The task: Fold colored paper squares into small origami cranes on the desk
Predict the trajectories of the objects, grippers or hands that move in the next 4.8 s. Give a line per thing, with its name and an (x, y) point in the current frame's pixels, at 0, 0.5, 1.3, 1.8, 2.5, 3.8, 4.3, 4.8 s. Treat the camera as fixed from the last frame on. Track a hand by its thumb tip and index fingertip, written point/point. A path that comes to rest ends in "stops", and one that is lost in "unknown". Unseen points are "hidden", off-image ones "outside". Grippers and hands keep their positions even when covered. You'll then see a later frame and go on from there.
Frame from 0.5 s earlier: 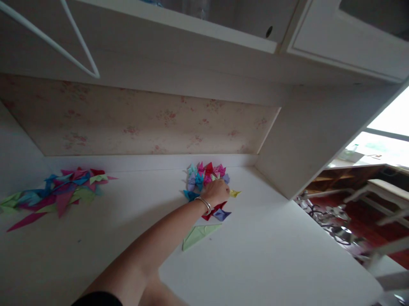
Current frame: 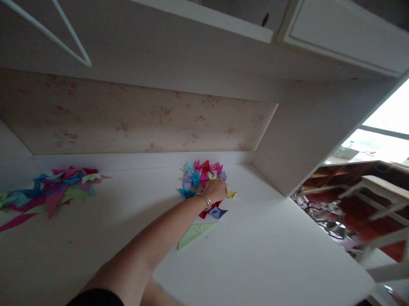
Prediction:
light green origami crane: (91, 178) (91, 178) (91, 178) (91, 178) (90, 174) (120, 238) (120, 237) (123, 234)
left hand: (225, 191)/(224, 192) (215, 189)/(217, 193) (114, 253)/(109, 266) (112, 274)/(97, 283) (124, 268)/(131, 272) (105, 243)/(112, 239) (101, 243)/(109, 239) (104, 244)/(115, 240)

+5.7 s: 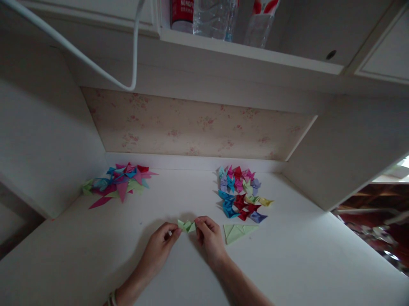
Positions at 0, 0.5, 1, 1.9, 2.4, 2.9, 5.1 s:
light green origami crane: (187, 226) (187, 228) (186, 229) (264, 211) (268, 212) hidden (265, 211)
left hand: (181, 229)/(181, 230) (182, 233)/(183, 235) (180, 230)/(180, 238) (177, 224)/(179, 227) (176, 224)/(178, 229) (176, 225)/(179, 231) unknown
right hand: (197, 218)/(195, 225) (196, 219)/(194, 227) (195, 220)/(193, 228) (270, 203)/(268, 204) (276, 210)/(274, 211) unknown

